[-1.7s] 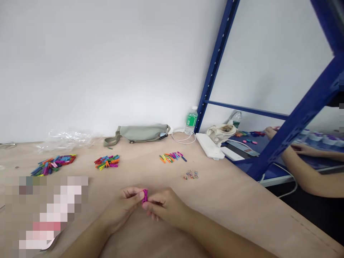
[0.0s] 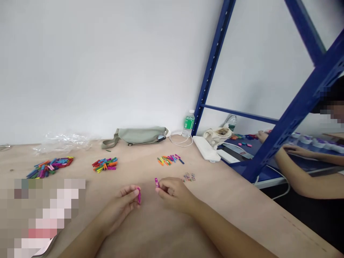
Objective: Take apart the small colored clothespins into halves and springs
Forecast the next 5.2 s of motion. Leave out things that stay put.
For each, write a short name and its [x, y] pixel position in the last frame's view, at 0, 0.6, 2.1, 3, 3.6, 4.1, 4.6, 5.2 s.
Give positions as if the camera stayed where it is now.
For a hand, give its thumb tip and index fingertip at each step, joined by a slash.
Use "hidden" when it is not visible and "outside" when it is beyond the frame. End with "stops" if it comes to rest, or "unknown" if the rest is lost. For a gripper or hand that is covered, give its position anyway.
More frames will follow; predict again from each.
magenta clothespin: [139, 196] [146, 200] [146, 204] [145, 200] [149, 214] [157, 173] [161, 165] [161, 165]
magenta clothespin: hidden hidden hidden hidden hidden hidden [115, 167] [137, 190]
left hand: [139, 191]/[143, 188] [145, 198]/[148, 197] [144, 197]/[143, 199] [145, 195]/[143, 199] [128, 185]/[129, 182] [128, 182]/[128, 179] unknown
right hand: [157, 189]/[165, 195] [149, 205]/[154, 214] [151, 209]/[154, 213] [150, 203]/[148, 186] [153, 216]/[149, 216] [158, 175]/[155, 177] [115, 169]/[115, 166] [140, 188]/[140, 184]

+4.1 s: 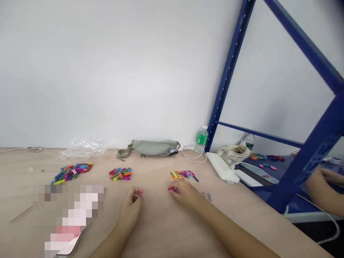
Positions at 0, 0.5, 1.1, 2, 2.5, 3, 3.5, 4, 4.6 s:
magenta clothespin: [171, 188] [175, 180] stops
magenta clothespin: hidden [130, 177] [153, 204] [155, 202] [157, 208] [154, 211] [154, 216] [159, 210] [159, 214]
right hand: [173, 191]/[169, 192] [130, 180]/[130, 177] [156, 202]/[155, 198] [161, 209]/[161, 201] [158, 213]/[163, 222] [157, 215]/[155, 224] [158, 227]/[157, 235] [160, 214]/[165, 224] [161, 214]/[164, 226]

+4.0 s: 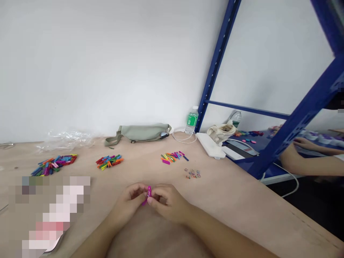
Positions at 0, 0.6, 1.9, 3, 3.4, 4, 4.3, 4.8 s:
magenta clothespin: [149, 193] [149, 197] [153, 205] [147, 194] [147, 193] [146, 207] [159, 178] [165, 149]
left hand: [149, 192]/[150, 191] [147, 191]/[151, 189] [149, 200]/[151, 202] [143, 189]/[145, 190] [143, 187]/[143, 189] [123, 176]/[123, 172] [121, 175]/[120, 171] [116, 177]/[113, 175]
right hand: [150, 197]/[156, 205] [151, 197]/[155, 207] [154, 199]/[161, 212] [176, 177]/[185, 185] [165, 181]/[167, 180] [146, 209]/[142, 208] [157, 180]/[153, 178] [128, 161]/[125, 155]

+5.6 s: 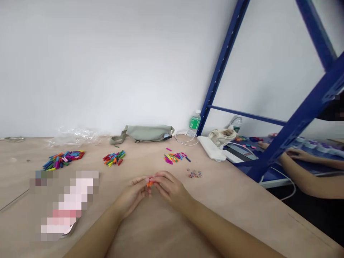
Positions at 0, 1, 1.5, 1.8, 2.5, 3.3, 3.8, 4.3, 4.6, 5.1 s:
orange clothespin: [149, 184] [152, 184] [152, 188] [151, 191] [146, 183] [148, 185] [148, 183] [151, 184] [160, 165] [163, 158]
left hand: [148, 177]/[153, 177] [152, 184]/[155, 184] [154, 183]/[155, 190] [152, 183]/[154, 186] [147, 175]/[149, 177] [148, 178]/[151, 179] [147, 177]/[149, 177] [149, 180]/[152, 179] [146, 177]/[147, 172] [138, 171]/[136, 171]
right hand: [157, 183]/[150, 180] [155, 189]/[161, 198] [155, 192]/[159, 205] [156, 195]/[159, 203] [168, 162]/[172, 167] [154, 180]/[153, 183] [189, 170]/[188, 171] [157, 191]/[157, 185] [163, 168]/[162, 168] [131, 159]/[126, 158]

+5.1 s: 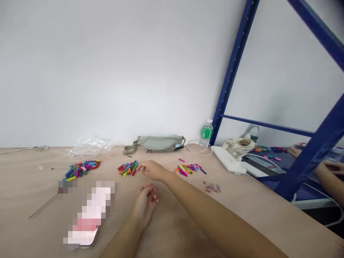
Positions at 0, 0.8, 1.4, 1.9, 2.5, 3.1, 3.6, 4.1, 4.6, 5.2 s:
red clothespin: [134, 173] [168, 190] [171, 194] [170, 195] [171, 203] [171, 205] [161, 189] [160, 190] [169, 199] [168, 201]
left hand: [154, 184]/[151, 184] [166, 190]/[169, 192] [171, 196]/[174, 192] [169, 195]/[171, 192] [170, 198]/[173, 204] [170, 201]/[172, 201] [160, 188]/[160, 185] [158, 184]/[160, 183] [169, 196]/[171, 195] [169, 196]/[170, 195]
right hand: [146, 171]/[140, 170] [170, 195]/[169, 191] [175, 198]/[175, 191] [172, 202]/[175, 210] [172, 210]/[175, 221] [173, 211]/[171, 213] [176, 197]/[177, 199] [177, 170]/[181, 177] [172, 200]/[169, 206] [181, 215]/[183, 217]

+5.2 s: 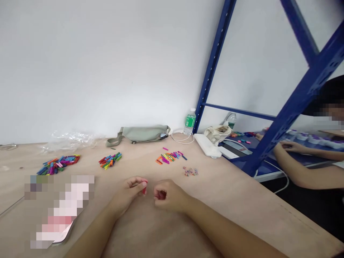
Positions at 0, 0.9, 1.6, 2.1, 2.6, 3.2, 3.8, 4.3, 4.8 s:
red clothespin: [145, 187] [144, 188] [149, 187] [164, 158] hidden hidden hidden hidden hidden
orange clothespin: hidden hidden hidden hidden hidden [134, 174] [148, 184] [148, 186] [147, 192]
left hand: [146, 183]/[149, 181] [146, 182]/[148, 182] [147, 185]/[149, 183] [143, 178]/[145, 177] [123, 170]/[124, 162] [133, 169]/[133, 170] [148, 184]/[151, 181] [148, 185]/[151, 183] [148, 185]/[150, 192]
right hand: [158, 199]/[159, 200] [186, 176]/[190, 177] [152, 192]/[152, 190] [162, 159]/[161, 159] [158, 179]/[156, 175] [156, 179]/[156, 177] [149, 190]/[155, 196] [150, 192]/[151, 200] [151, 196]/[150, 206]

